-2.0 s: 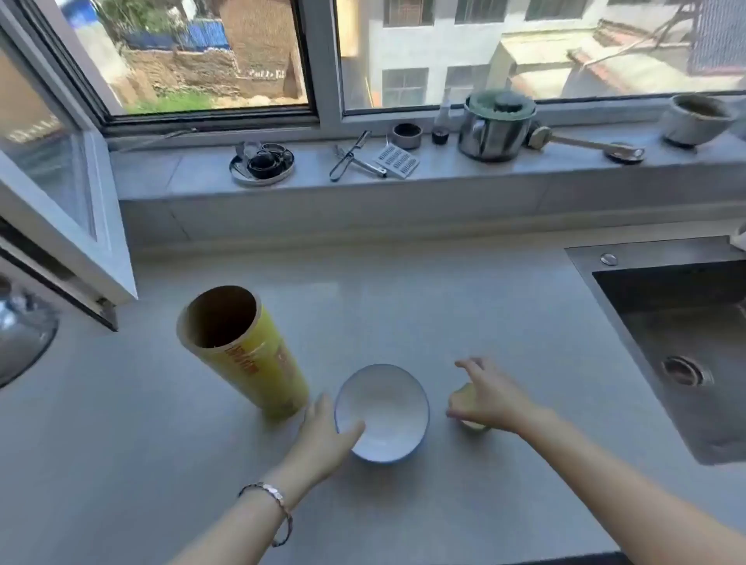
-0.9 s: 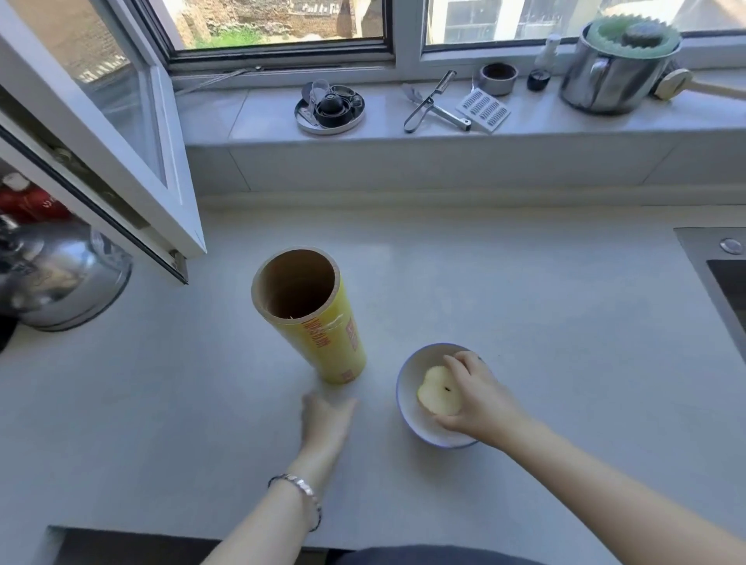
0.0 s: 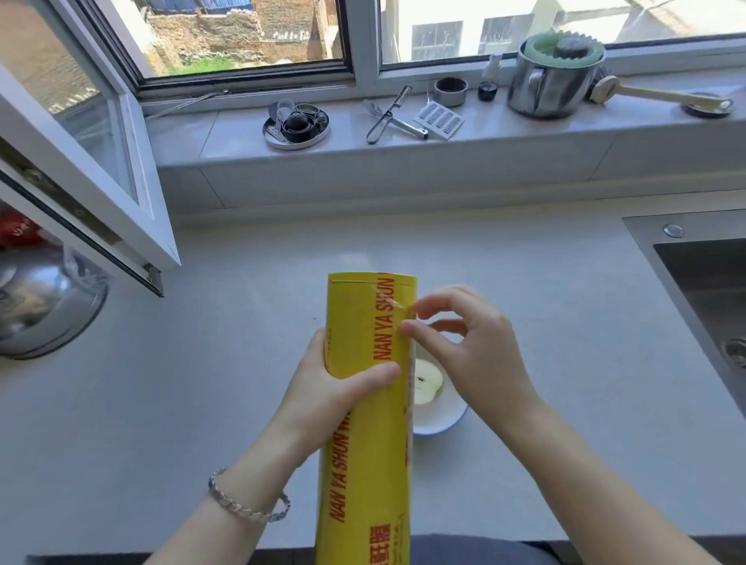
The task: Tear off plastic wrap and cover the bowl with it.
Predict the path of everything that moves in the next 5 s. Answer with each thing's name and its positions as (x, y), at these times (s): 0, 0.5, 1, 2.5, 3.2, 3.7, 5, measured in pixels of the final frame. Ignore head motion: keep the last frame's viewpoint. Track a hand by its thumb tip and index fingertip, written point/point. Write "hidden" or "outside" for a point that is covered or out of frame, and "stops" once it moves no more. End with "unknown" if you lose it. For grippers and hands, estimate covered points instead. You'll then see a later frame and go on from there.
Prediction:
yellow plastic wrap roll: (367, 425) (381, 446) (388, 448) (380, 452) (376, 411) (391, 390) (423, 355)
clear plastic wrap sheet: hidden hidden hidden (416, 397) (427, 367) (440, 359) (460, 407)
left hand: (400, 374)/(371, 323) (416, 401)/(381, 355) (411, 411)/(396, 384) (403, 416)/(391, 407) (393, 380)/(374, 365) (409, 355)/(385, 349) (463, 360)/(416, 290)
right hand: (396, 320)/(405, 308) (435, 328)/(435, 348) (415, 377)/(438, 385) (412, 434)/(431, 445) (421, 407)/(426, 431) (442, 393)/(452, 427) (495, 399)/(500, 421)

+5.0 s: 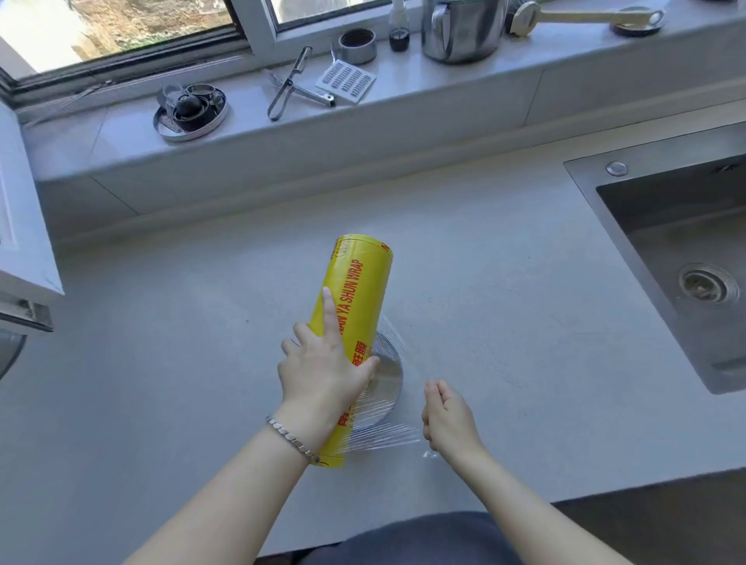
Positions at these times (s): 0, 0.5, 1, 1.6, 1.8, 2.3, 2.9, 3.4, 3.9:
yellow plastic wrap roll: (344, 350) (328, 351) (328, 353) (323, 370) (329, 372) (275, 400) (255, 419) (311, 432) (283, 437)
clear plastic wrap sheet: (390, 396) (366, 404) (361, 398) (351, 408) (351, 411) (340, 401) (339, 405) (388, 407) (390, 404)
left hand: (380, 350)/(320, 283) (365, 367)/(331, 287) (360, 376)/(337, 294) (360, 369)/(320, 306) (350, 363)/(319, 303) (315, 383)/(238, 341) (289, 389)/(227, 371) (315, 399)/(275, 380) (313, 401)/(241, 369)
right hand: (427, 382)/(431, 405) (407, 382)/(396, 390) (400, 344)/(394, 343) (375, 355)/(367, 355) (376, 376)/(366, 358) (382, 370)/(368, 372) (388, 371)/(371, 366) (430, 367)/(413, 361) (448, 364)/(437, 350)

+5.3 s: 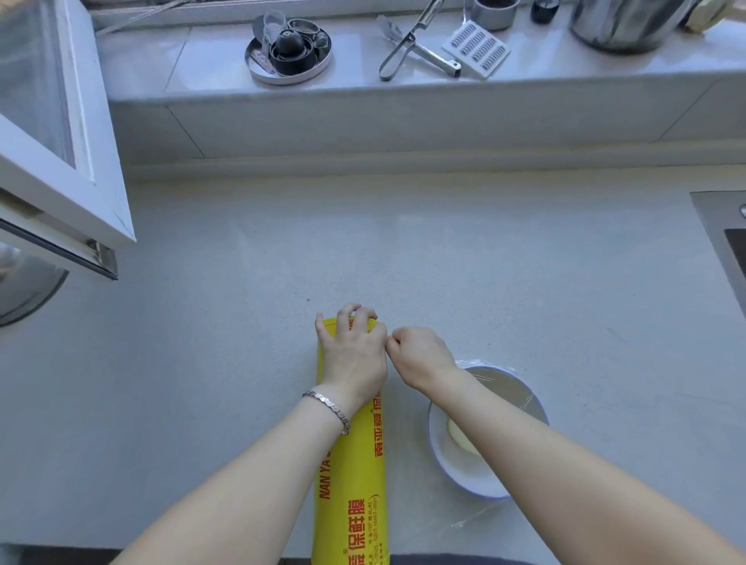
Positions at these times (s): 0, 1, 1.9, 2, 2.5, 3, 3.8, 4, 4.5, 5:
yellow plastic wrap roll: (351, 448) (335, 448) (332, 445) stops
clear plastic wrap sheet: (455, 431) (439, 445) (431, 450) (430, 450) (433, 464) (431, 455) (438, 455) stops
left hand: (376, 339)/(377, 343) (363, 337)/(355, 309) (348, 338)/(299, 320) stops
right hand: (391, 333)/(402, 355) (385, 368)/(372, 359) (371, 367)/(381, 382) (373, 369)/(380, 369) (343, 412)/(365, 414) (368, 393)/(372, 404) (348, 425)/(357, 435) (367, 439)/(373, 452) (365, 462)/(358, 477) (358, 471)/(369, 491)

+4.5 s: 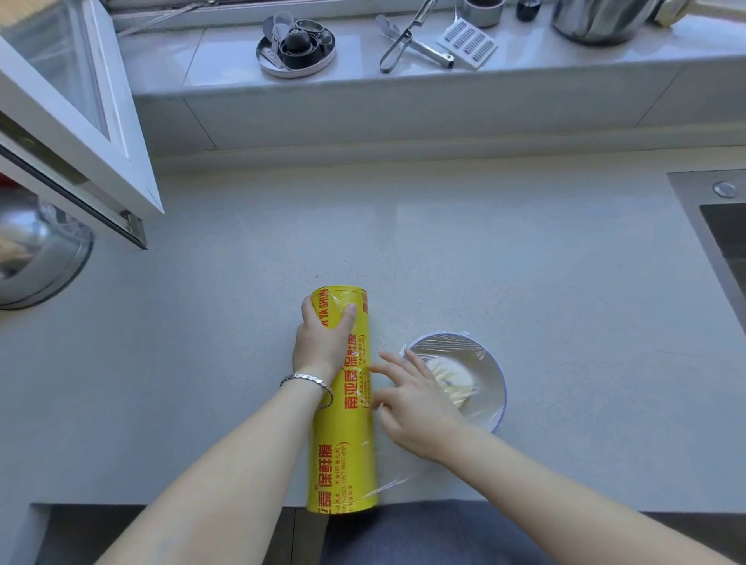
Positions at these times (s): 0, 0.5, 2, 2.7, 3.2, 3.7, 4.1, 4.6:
yellow plastic wrap roll: (342, 398) (344, 399) (339, 395) (336, 394) (337, 394) (325, 361) (379, 353) (284, 261)
clear plastic wrap sheet: (443, 396) (444, 397) (443, 405) (438, 410) (444, 407) (458, 418) stops
left hand: (350, 303)/(310, 293) (353, 304)/(310, 292) (362, 372)/(311, 348) (357, 372)/(310, 351) (353, 372)/(309, 351) (310, 306)/(295, 328) (379, 307)/(358, 285) (337, 274)/(266, 252)
right hand: (376, 406)/(370, 424) (370, 418)/(380, 436) (385, 444)/(391, 460) (352, 469)/(362, 469) (392, 489)/(396, 475) (351, 409)/(370, 342) (351, 249)/(381, 257) (506, 352)/(494, 347)

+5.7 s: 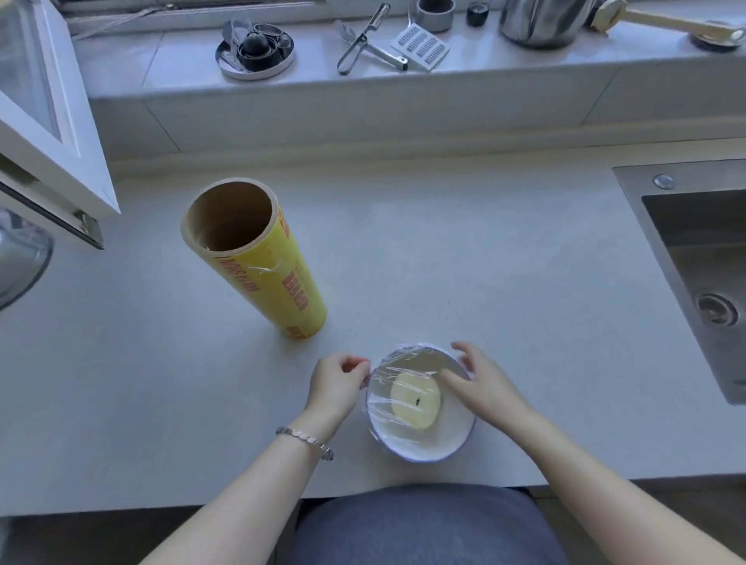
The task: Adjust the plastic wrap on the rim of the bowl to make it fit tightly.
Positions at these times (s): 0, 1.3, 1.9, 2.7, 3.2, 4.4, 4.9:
white bowl with blue rim: (421, 403) (422, 384) (422, 384) (416, 384) (419, 385) (409, 378) (403, 367)
clear plastic wrap sheet: (418, 401) (420, 371) (415, 367) (426, 373) (432, 375) (429, 368) (418, 359)
left hand: (364, 368)/(372, 370) (362, 333)/(371, 342) (354, 327)/(360, 333) (450, 446)/(395, 347) (451, 447)/(396, 345) (427, 434)/(404, 319) (446, 405)/(378, 314)
right hand: (441, 374)/(450, 344) (400, 320)/(406, 327) (406, 310)/(419, 331) (445, 327)/(447, 339) (450, 334)/(452, 346) (472, 324)/(470, 338) (469, 319)/(459, 349)

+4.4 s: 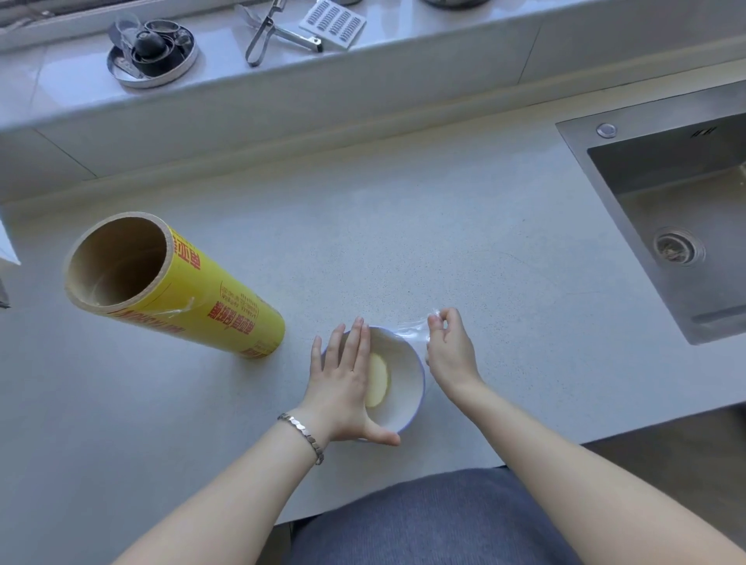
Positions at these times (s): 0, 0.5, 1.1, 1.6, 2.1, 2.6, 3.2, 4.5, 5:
white bowl with blue rim: (372, 383) (364, 373) (366, 375) (369, 373) (357, 376) (357, 376) (358, 375) (356, 378) (358, 390)
clear plastic wrap sheet: (381, 376) (370, 368) (371, 371) (376, 369) (362, 372) (366, 371) (367, 373) (361, 376) (361, 387)
left hand: (400, 435)/(359, 322) (414, 403)/(331, 321) (399, 424)/(363, 309) (400, 421)/(360, 312) (414, 387)/(318, 330) (398, 423)/(347, 317) (402, 416)/(340, 317) (408, 418)/(336, 322) (333, 328)/(316, 360)
right hand: (431, 313)/(430, 328) (429, 308)/(423, 340) (413, 319)/(408, 333) (426, 318)/(426, 326) (411, 341)/(396, 367) (418, 322)/(415, 332) (415, 325)/(416, 334) (414, 322)/(413, 333) (401, 381)/(389, 374)

